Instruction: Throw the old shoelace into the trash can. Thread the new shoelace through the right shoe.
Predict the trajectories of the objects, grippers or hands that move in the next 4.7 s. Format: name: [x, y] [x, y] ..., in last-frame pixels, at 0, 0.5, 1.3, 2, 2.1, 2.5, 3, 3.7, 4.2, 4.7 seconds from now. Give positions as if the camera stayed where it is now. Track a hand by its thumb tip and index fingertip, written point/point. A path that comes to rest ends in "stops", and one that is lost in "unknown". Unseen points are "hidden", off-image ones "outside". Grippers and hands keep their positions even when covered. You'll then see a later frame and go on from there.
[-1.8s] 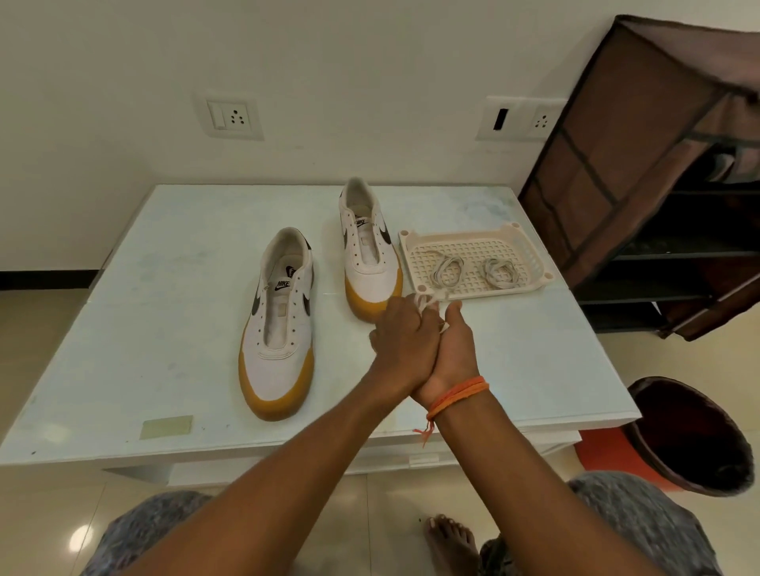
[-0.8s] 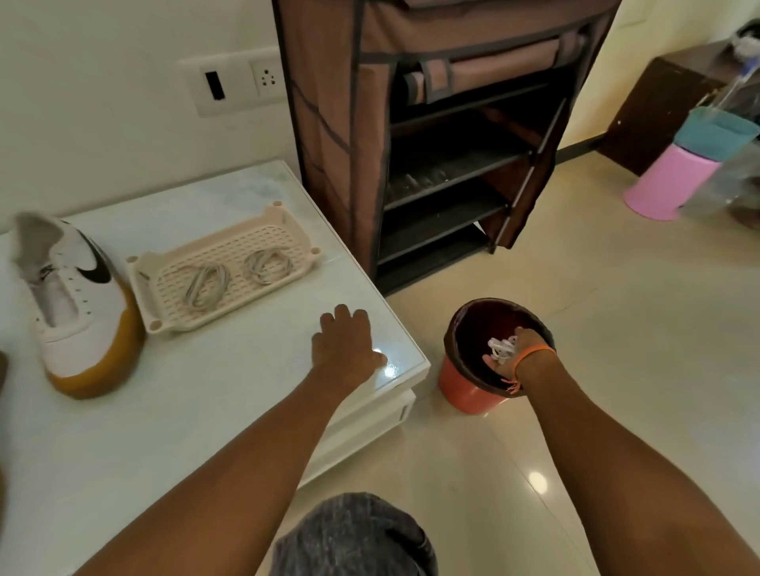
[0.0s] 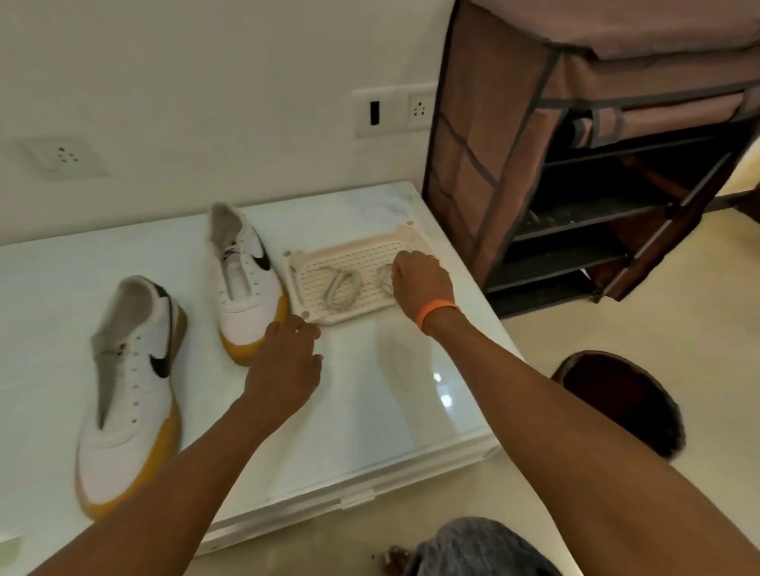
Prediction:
flat white shoelace: [385, 279] [381, 275] [253, 293] [255, 414] [235, 417] [237, 361] [254, 406] [231, 391] [319, 379] [314, 394]
white sneaker with gum sole: [246, 285] [246, 285] [220, 278] [175, 424] [152, 418] [84, 478] stops
white sneaker with gum sole: [128, 392] [130, 368] [93, 353] stops
left hand: [319, 356]/[315, 333] [170, 406]/[144, 346] [236, 334]/[219, 313] [228, 457]/[210, 407] [229, 435]/[227, 391] [164, 369]/[181, 371] [150, 356]/[179, 371] [181, 354]/[190, 373] [287, 420]/[305, 395] [213, 353]/[226, 338]
right hand: [402, 269]/[401, 269] [388, 275]/[390, 274] [255, 319]/[257, 314] [253, 436]/[260, 443] [232, 431]/[234, 434] [294, 331]/[283, 338] [352, 313]/[338, 319] [240, 367]/[238, 380] [354, 278]/[338, 282] [321, 304]/[295, 285]

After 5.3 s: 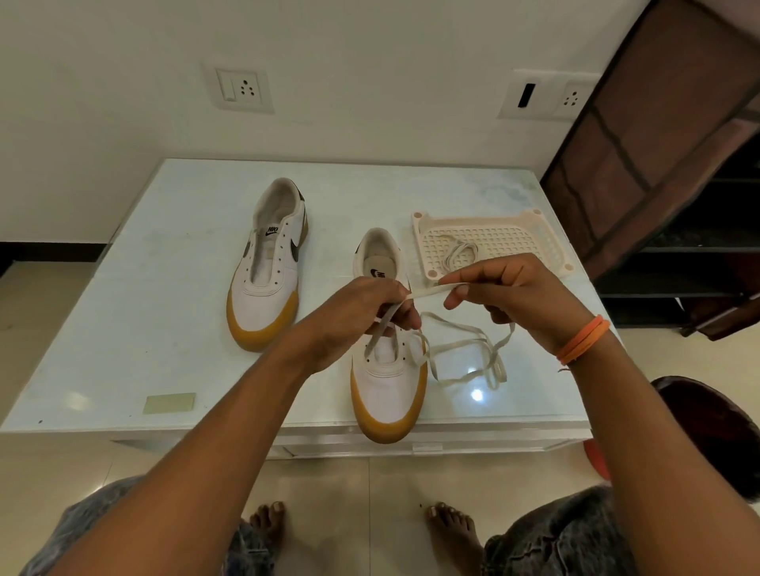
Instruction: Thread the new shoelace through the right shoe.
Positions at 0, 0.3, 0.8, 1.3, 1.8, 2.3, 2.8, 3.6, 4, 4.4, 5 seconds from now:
flat white shoelace: [461, 342] [475, 341] [458, 290] [399, 318] [415, 347] [487, 330] [484, 336] [482, 335] stops
white sneaker with gum sole: [387, 344] [387, 344] [387, 344] [387, 344] [387, 344] [387, 344] [372, 339] stops
left hand: [401, 289]/[414, 316] [395, 284]/[399, 307] [370, 302]/[383, 306] [395, 319]/[392, 309] [387, 332]/[385, 317] [376, 334]/[369, 317] [355, 370]/[359, 362] [362, 367]/[362, 364] [366, 365]/[361, 361] [370, 362]/[356, 363] [324, 343]/[315, 348]
right hand: [461, 288]/[446, 280] [512, 278]/[506, 284] [574, 253]/[563, 250] [404, 323]/[392, 313] [394, 323]/[392, 317] [384, 335]/[384, 335] [386, 351]/[382, 352] [371, 356]/[376, 368] [373, 358]/[373, 362] [373, 358]/[373, 357] [368, 361]/[369, 353]

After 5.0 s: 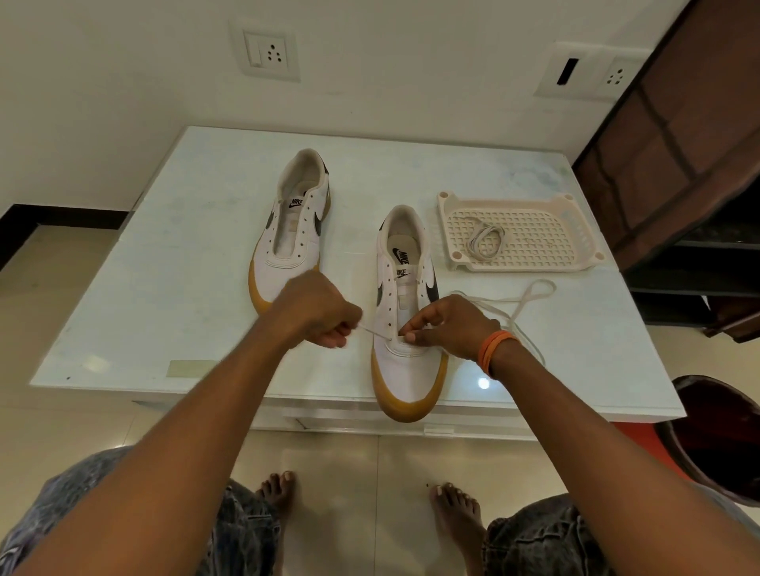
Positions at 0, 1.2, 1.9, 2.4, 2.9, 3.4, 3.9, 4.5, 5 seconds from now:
flat white shoelace: [508, 314] [354, 324] [306, 301] [292, 311] [354, 355] [328, 326] [324, 352] [247, 321] [319, 342]
left hand: [347, 317]/[338, 322] [293, 304]/[287, 293] [393, 343]/[378, 334] [390, 348]/[383, 337] [389, 349]/[378, 343] [272, 327]/[249, 306] [368, 340]/[361, 323] [382, 339]/[371, 336] [349, 314]/[336, 302]
right hand: [391, 338]/[391, 331] [411, 339]/[405, 331] [411, 340]/[405, 331] [410, 340]/[404, 331] [409, 341]/[404, 332] [408, 345]/[406, 335] [409, 343]/[406, 332] [408, 344]/[407, 333] [433, 346]/[416, 328]

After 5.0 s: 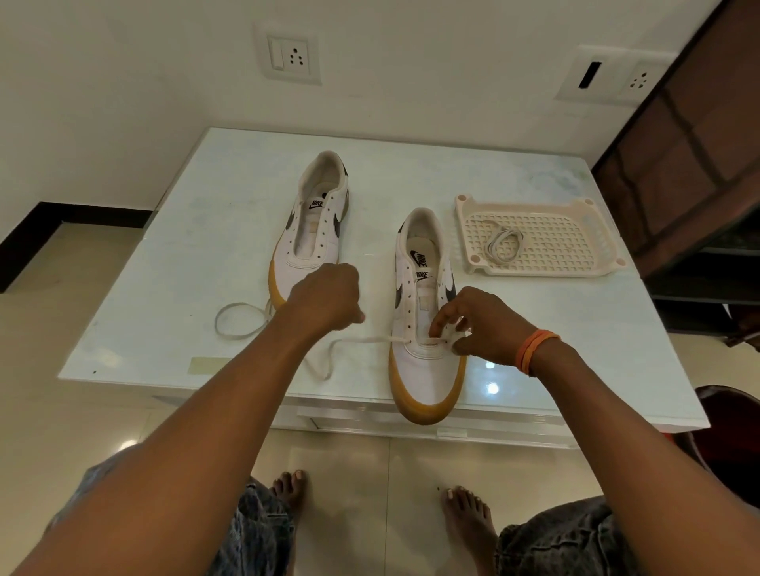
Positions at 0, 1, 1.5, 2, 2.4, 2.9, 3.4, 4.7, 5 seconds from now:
flat white shoelace: [338, 342] [475, 291] [510, 284] [434, 267] [417, 275] [402, 341] [376, 346] [277, 315] [275, 314]
left hand: [369, 315]/[356, 303] [444, 325]/[453, 307] [474, 269]/[474, 267] [389, 275]/[391, 282] [349, 290]/[344, 292] [471, 265]/[476, 241] [451, 244]/[455, 255] [436, 304]/[430, 304] [427, 320]/[421, 307]
right hand: [452, 349]/[436, 330] [563, 217]/[549, 213] [495, 257]/[476, 252] [609, 198]/[597, 185] [633, 222]/[608, 191] [457, 259]/[444, 289] [431, 282]/[421, 291] [439, 317]/[440, 318] [464, 340]/[461, 331]

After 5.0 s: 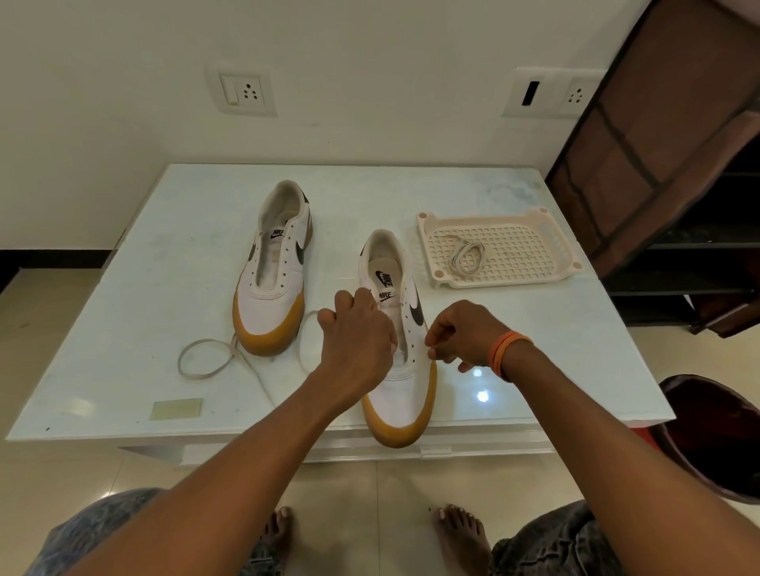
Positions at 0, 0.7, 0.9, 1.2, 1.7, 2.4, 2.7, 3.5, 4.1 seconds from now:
flat white shoelace: [237, 349] [305, 337] [304, 337] [303, 339] [303, 342] [385, 364] [359, 367] [361, 367] [365, 371]
left hand: [394, 340]/[387, 328] [405, 354]/[403, 348] [405, 355]/[403, 348] [398, 359]/[394, 344] [399, 347]/[396, 341] [399, 424]/[406, 384] [407, 423]/[406, 382] [407, 426]/[408, 376] [414, 430]/[412, 383]
right hand: [431, 357]/[428, 348] [424, 373]/[425, 362] [423, 373]/[424, 362] [421, 375]/[422, 363] [412, 356]/[419, 357] [508, 348]/[511, 344] [426, 366]/[427, 363] [415, 364]/[420, 366] [413, 358]/[431, 336]

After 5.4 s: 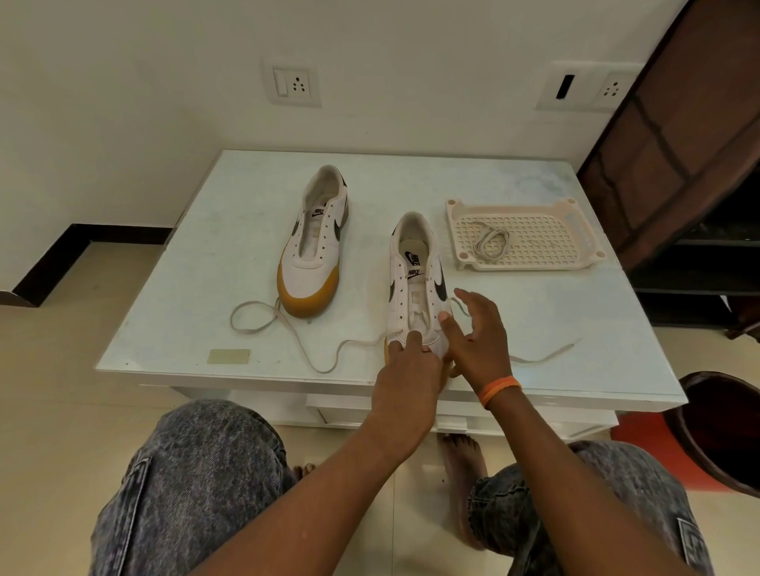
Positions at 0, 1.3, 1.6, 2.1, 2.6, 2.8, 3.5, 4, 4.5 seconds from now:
flat white shoelace: [389, 334] [438, 330] [438, 328] [439, 326] [380, 317] [368, 299] [365, 304] [373, 293] [374, 335]
left hand: [434, 378]/[427, 346] [384, 321]/[387, 336] [378, 322]/[383, 331] [368, 296]/[374, 304] [384, 247]/[402, 252] [370, 235]/[390, 241] [333, 214]/[355, 221] [376, 239]/[396, 251] [391, 271]/[401, 284]
right hand: [440, 317]/[457, 292] [472, 323]/[466, 326] [480, 324]/[475, 325] [501, 309]/[491, 316] [382, 329]/[382, 313] [376, 315]/[381, 298] [389, 341]/[385, 351] [375, 320]/[372, 337] [407, 271]/[385, 289]

